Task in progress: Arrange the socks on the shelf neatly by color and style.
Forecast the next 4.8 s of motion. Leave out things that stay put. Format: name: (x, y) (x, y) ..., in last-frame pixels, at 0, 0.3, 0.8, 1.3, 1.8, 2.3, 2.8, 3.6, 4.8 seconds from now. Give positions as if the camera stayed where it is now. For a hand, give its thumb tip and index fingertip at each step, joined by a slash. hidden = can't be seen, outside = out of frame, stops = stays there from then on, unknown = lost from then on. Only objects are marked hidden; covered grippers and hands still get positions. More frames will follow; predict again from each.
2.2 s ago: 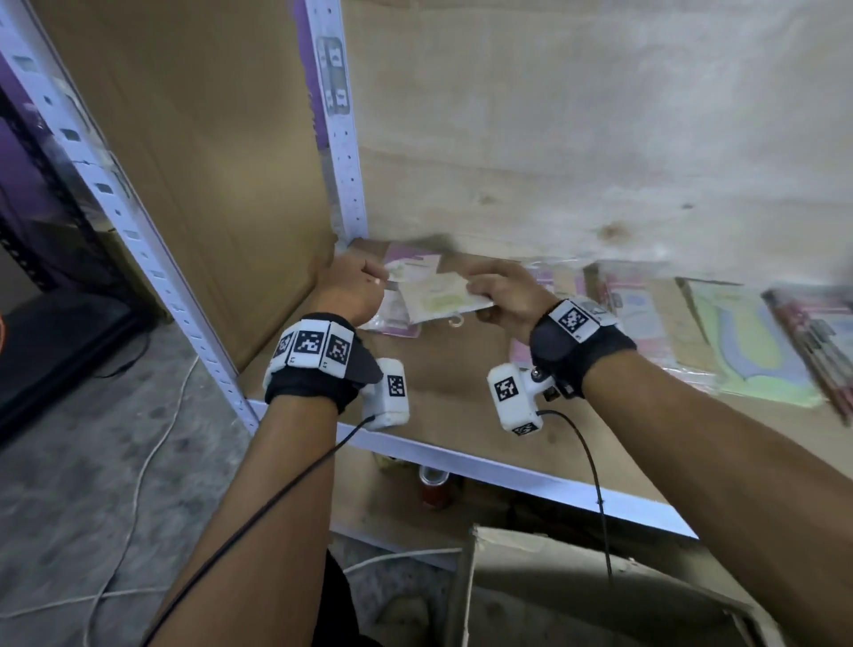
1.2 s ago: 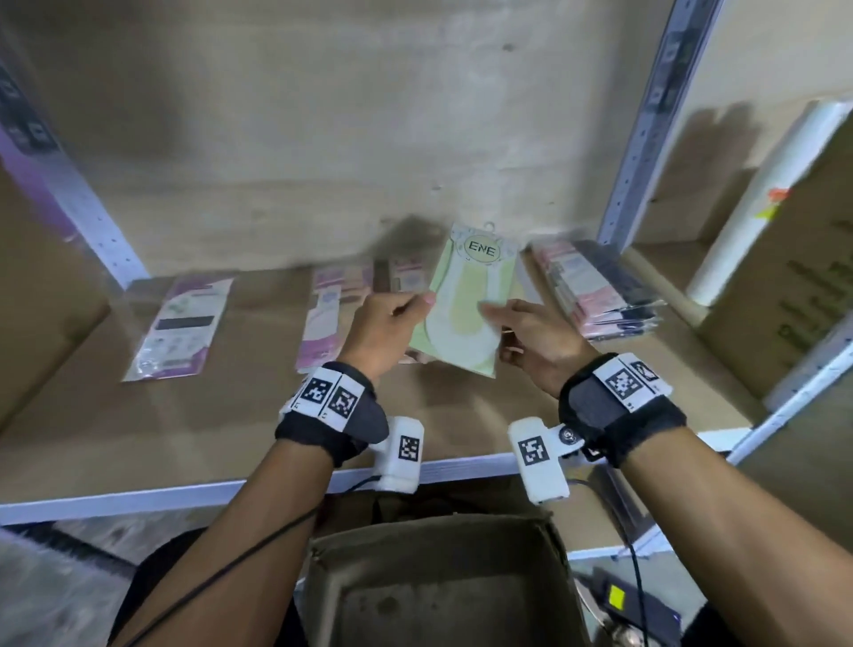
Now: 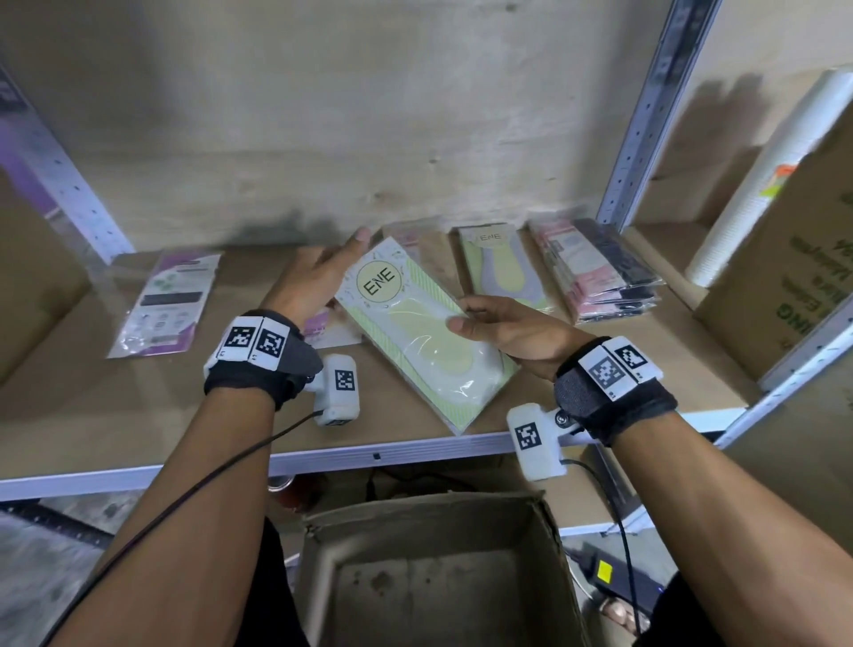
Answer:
green ENE sock packet: (424, 335) (416, 338) (439, 280) (443, 269) (421, 260) (453, 219) (501, 253) (504, 267) (509, 263)
left hand: (366, 230)/(370, 273) (360, 249)/(369, 265) (396, 260)/(407, 283) (414, 279)/(407, 300) (379, 278)/(388, 287) (418, 254)/(419, 242) (491, 272)/(464, 260) (483, 267)/(470, 252) (130, 267)/(132, 272)
right hand: (450, 324)/(447, 329) (440, 322)/(439, 332) (456, 281)/(466, 286) (453, 272)/(468, 282) (446, 284)/(454, 273) (493, 249)/(489, 233) (540, 273)/(544, 260) (540, 290)/(547, 280) (254, 293)/(252, 295)

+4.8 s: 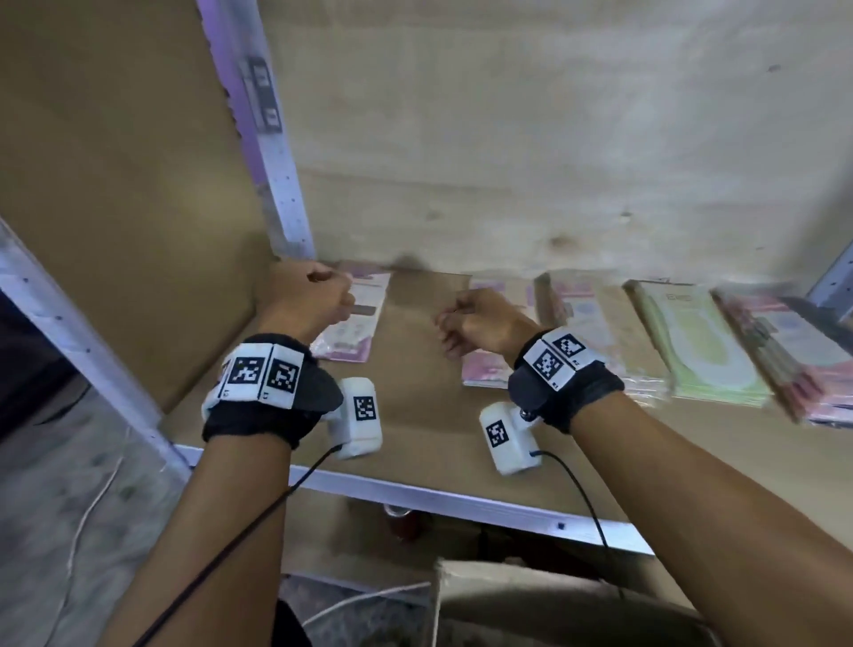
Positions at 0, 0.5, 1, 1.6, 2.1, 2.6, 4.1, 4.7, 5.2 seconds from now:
purple and white packet of beige socks: (356, 315) (340, 315) (347, 311) (410, 299) (610, 299) (672, 359) (652, 303) (638, 400) (648, 438)
left hand: (347, 280)/(348, 284) (275, 301)/(279, 309) (265, 291)/(270, 302) (369, 331)/(362, 270) (570, 294)/(569, 305) (629, 324)/(631, 340) (581, 319)/(564, 299) (582, 273)/(568, 268) (581, 281)/(561, 333)
right hand: (441, 321)/(438, 322) (337, 326)/(361, 302) (352, 337)/(364, 306) (439, 287)/(426, 288) (685, 287)/(663, 299) (697, 381)/(674, 368) (704, 330)/(697, 322) (671, 368)/(649, 362) (663, 409)/(642, 393)

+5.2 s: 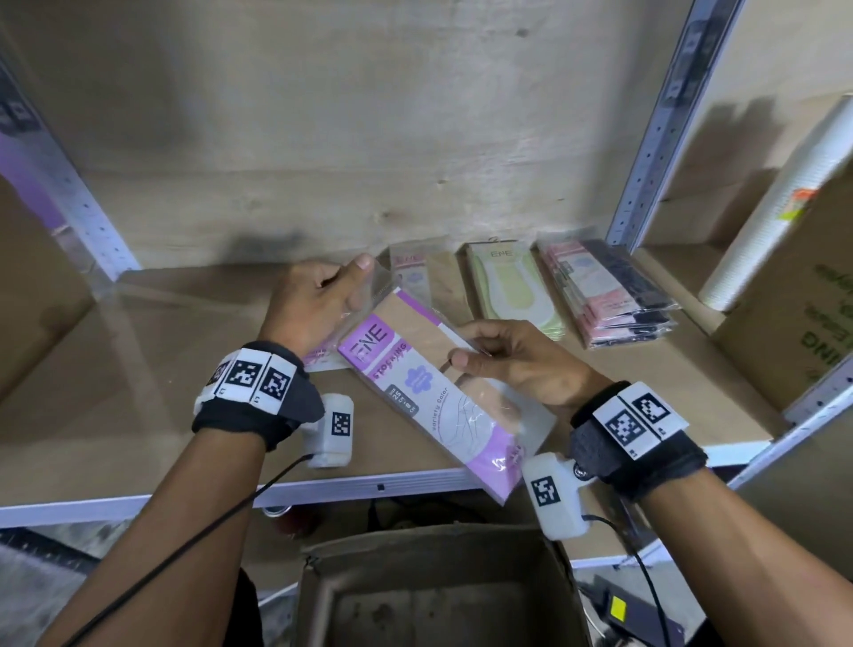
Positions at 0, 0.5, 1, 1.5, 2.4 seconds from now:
purple and white packet of beige socks: (443, 390) (450, 383) (454, 311) (419, 300) (327, 303)
left hand: (368, 253)/(360, 306) (341, 242)/(361, 291) (442, 368)/(449, 345) (400, 366)/(402, 345) (316, 339)/(302, 335)
right hand: (456, 360)/(441, 349) (470, 357)/(460, 349) (481, 305)/(482, 298) (448, 367)/(449, 330) (345, 332)/(367, 307)

